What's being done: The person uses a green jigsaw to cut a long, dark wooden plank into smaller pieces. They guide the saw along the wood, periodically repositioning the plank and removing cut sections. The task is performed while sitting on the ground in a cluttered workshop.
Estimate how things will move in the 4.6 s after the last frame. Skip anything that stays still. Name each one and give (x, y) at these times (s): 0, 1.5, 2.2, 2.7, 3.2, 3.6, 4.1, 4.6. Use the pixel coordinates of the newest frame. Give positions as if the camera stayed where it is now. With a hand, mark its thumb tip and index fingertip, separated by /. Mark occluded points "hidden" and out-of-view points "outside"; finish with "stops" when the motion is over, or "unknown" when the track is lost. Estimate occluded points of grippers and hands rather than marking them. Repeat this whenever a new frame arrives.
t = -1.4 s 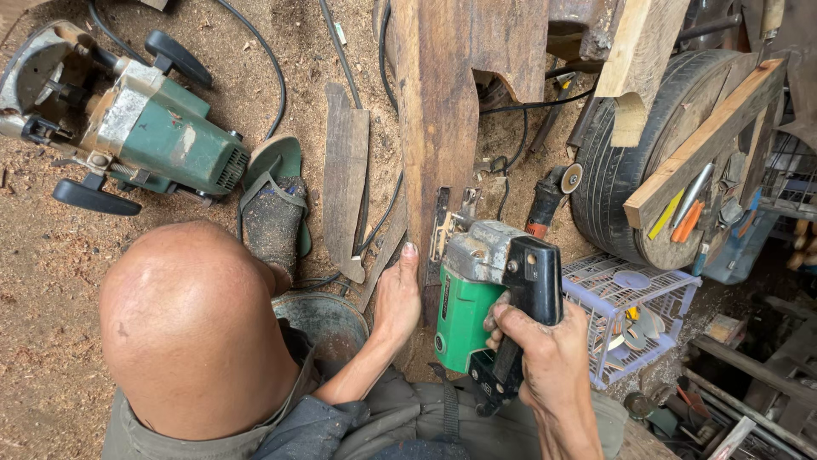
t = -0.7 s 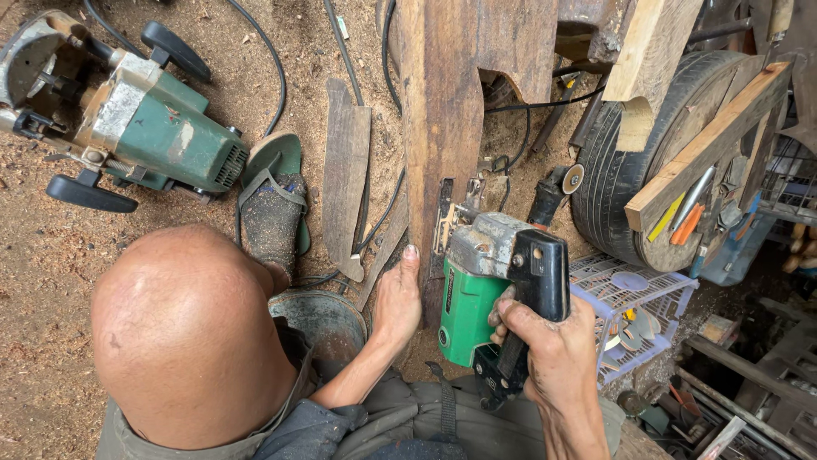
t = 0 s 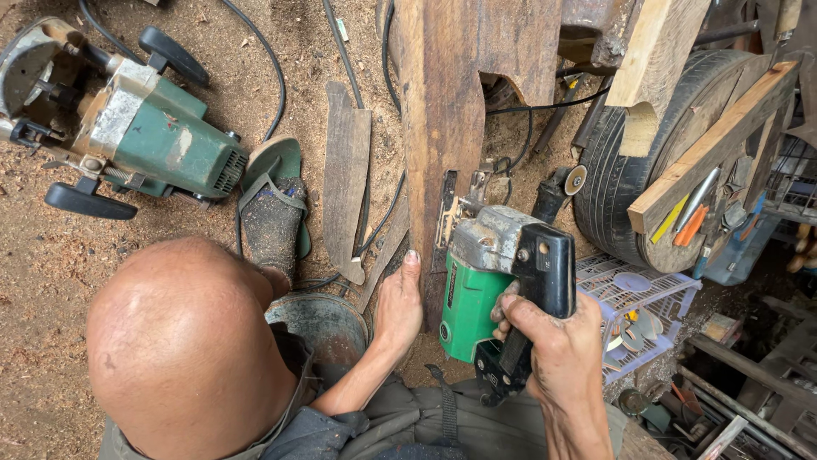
green jigsaw: (498, 275) (494, 254) (500, 238) (501, 224) (504, 216) (504, 205) (507, 195) (510, 183)
long dark wooden plank: (451, 89) (450, 74) (451, 69) (450, 64) (452, 66) (455, 50) stops
left hand: (410, 254)/(420, 283) (422, 170)/(425, 171) (424, 171)/(426, 176) stops
right hand: (510, 302)/(507, 294) (504, 279)/(505, 273) (507, 263)/(507, 259) (511, 248)/(510, 244) (516, 244)/(515, 238) (517, 231)/(515, 225) (522, 223)/(518, 217) (523, 205)/(520, 201)

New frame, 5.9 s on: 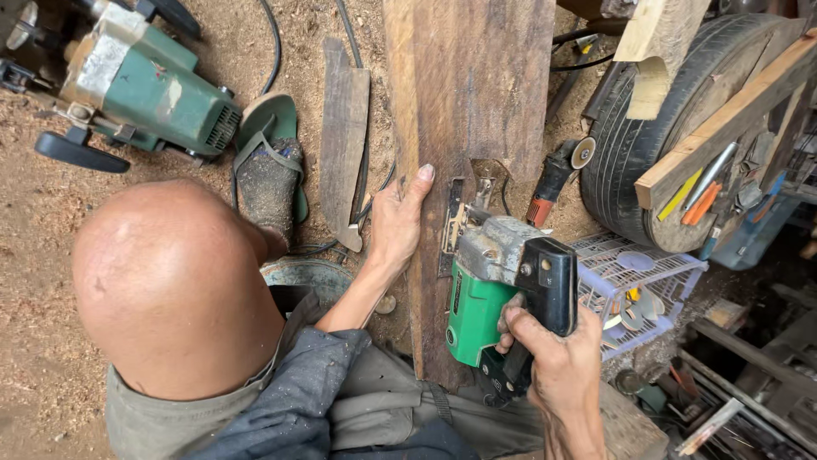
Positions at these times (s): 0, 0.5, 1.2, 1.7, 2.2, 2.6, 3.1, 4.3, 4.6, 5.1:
green jigsaw: (503, 284) (500, 275) (502, 258) (502, 249) (505, 242) (506, 237) (503, 228) (504, 210) (503, 208) (503, 197)
long dark wooden plank: (460, 121) (457, 118) (458, 118) (456, 115) (457, 116) (457, 112) (455, 107) (457, 85) stops
right hand: (511, 313)/(512, 306) (508, 303)/(508, 296) (513, 288)/(513, 278) (513, 278)/(514, 269) (514, 271)/(513, 265) (517, 265)/(516, 260) (516, 257)/(515, 252) (517, 237)/(516, 237) (516, 235)/(515, 235) (516, 226)/(514, 226)

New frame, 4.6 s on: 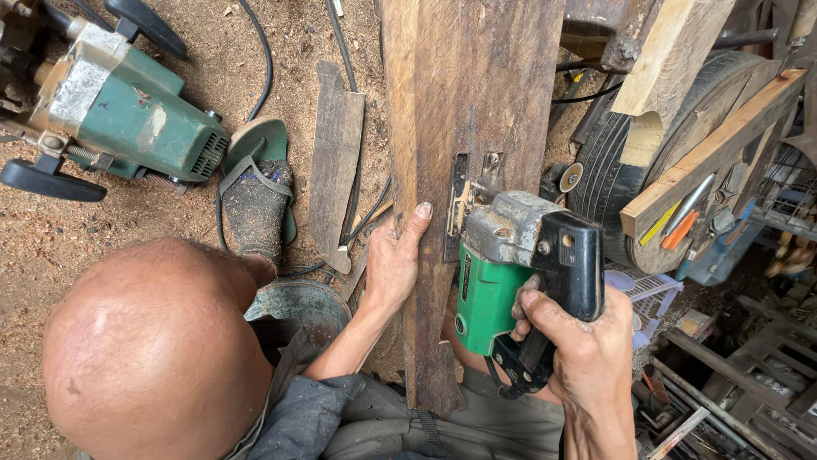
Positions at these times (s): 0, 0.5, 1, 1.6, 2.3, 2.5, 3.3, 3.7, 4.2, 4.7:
green jigsaw: (516, 264) (516, 254) (517, 248) (523, 238) (525, 226) (526, 224) (529, 211) (531, 206) (528, 244) (570, 390)
long dark wooden plank: (465, 118) (464, 114) (465, 105) (470, 93) (469, 86) (469, 86) (472, 72) (473, 60) (462, 75) (454, 134)
left hand: (425, 208)/(429, 217) (424, 208)/(429, 219) (423, 208)/(428, 221) (426, 210)/(429, 227) (427, 211)/(431, 228) (426, 211)/(430, 226) (428, 211)/(434, 232) (428, 211)/(433, 230) (433, 213)/(419, 200) (429, 211)/(418, 201)
right hand: (529, 297)/(526, 293) (530, 288)/(526, 284) (530, 279)/(527, 273) (539, 270)/(535, 263) (540, 260)/(538, 251) (541, 257)/(539, 249) (545, 243)/(543, 232) (547, 236)/(543, 227) (542, 253)/(540, 248) (595, 405)/(586, 390)

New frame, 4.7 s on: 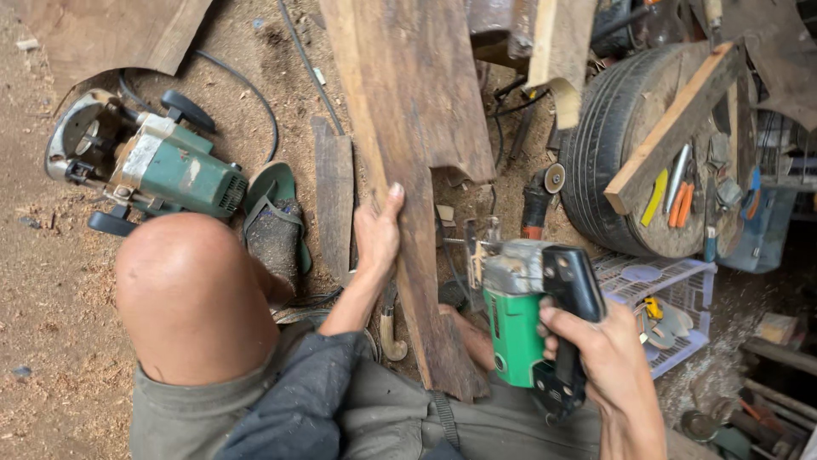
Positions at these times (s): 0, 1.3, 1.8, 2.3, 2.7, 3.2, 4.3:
green jigsaw: (526, 307) (553, 319) (541, 377) (522, 349) (523, 303) (554, 316) (519, 306)
long dark wooden plank: (411, 128) (477, 260) (575, 299) (546, 287) (445, 238) (423, 235) (421, 232)
left hand: (398, 187)/(395, 191) (503, 363)/(500, 334) (603, 404)/(584, 343) (572, 396)/(560, 322) (466, 334)/(466, 295) (449, 313)/(444, 285) (459, 315)/(456, 302)
right hand: (547, 313)/(542, 307) (558, 313)/(554, 308) (543, 325)/(551, 298) (527, 315)/(524, 298) (526, 295)/(525, 292) (563, 335)/(572, 331) (569, 341)/(554, 323)

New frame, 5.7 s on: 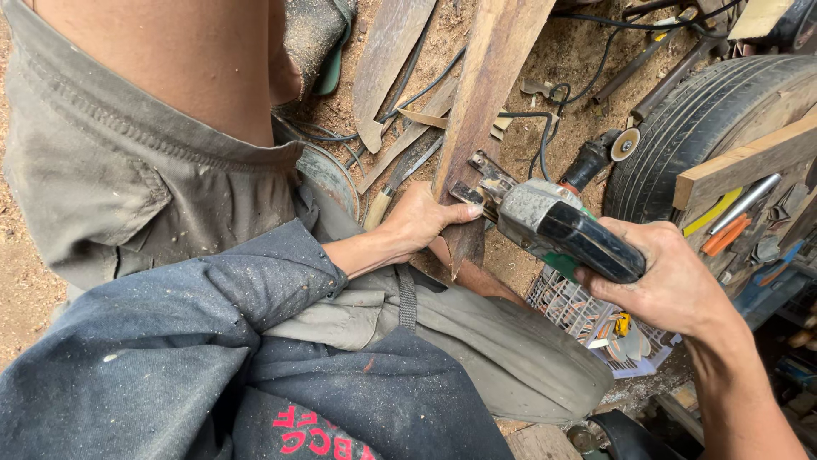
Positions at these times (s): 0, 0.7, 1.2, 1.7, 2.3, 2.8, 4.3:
green jigsaw: (551, 227) (536, 226) (527, 222) (525, 217) (520, 216) (505, 211) (496, 188)
long dark wooden plank: (492, 77) (494, 66) (497, 55) (499, 56) (507, 42) (502, 29) outside
left hand: (477, 213)/(475, 203) (474, 211)/(473, 202) (471, 217)/(470, 208) (467, 205)/(469, 196) (456, 217)/(461, 207) outside outside
right hand: (595, 286)/(575, 253) (566, 277)/(555, 256) (548, 273)/(546, 252) (546, 267)/(545, 255) (537, 263)/(537, 244) (523, 257)/(527, 235) (504, 220)/(508, 219)

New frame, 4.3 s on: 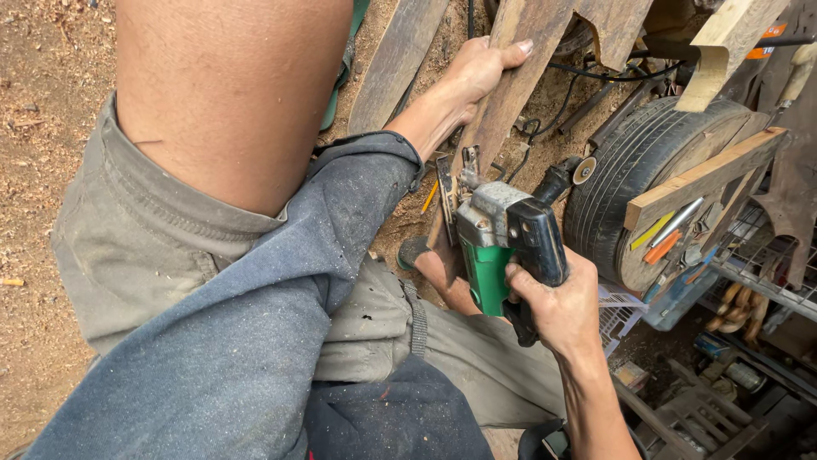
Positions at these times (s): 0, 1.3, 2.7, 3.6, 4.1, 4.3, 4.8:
green jigsaw: (502, 240) (501, 225) (483, 344) (489, 354) (495, 324) (499, 324) (499, 317)
long dark wooden plank: (530, 57) (544, 55) (812, 272) (746, 138) (732, 140) (679, 174) outside
left hand: (532, 48)/(527, 60) (543, 49)/(533, 59) outside (667, 138)/(664, 206) (678, 168)/(669, 210) (653, 186)/(655, 242) outside
right hand: (511, 271)/(514, 268) (499, 259)/(507, 251) (477, 353)/(479, 346) (489, 353)/(489, 348) (499, 316)/(497, 315) (508, 312)/(508, 307) (501, 314)/(501, 310)

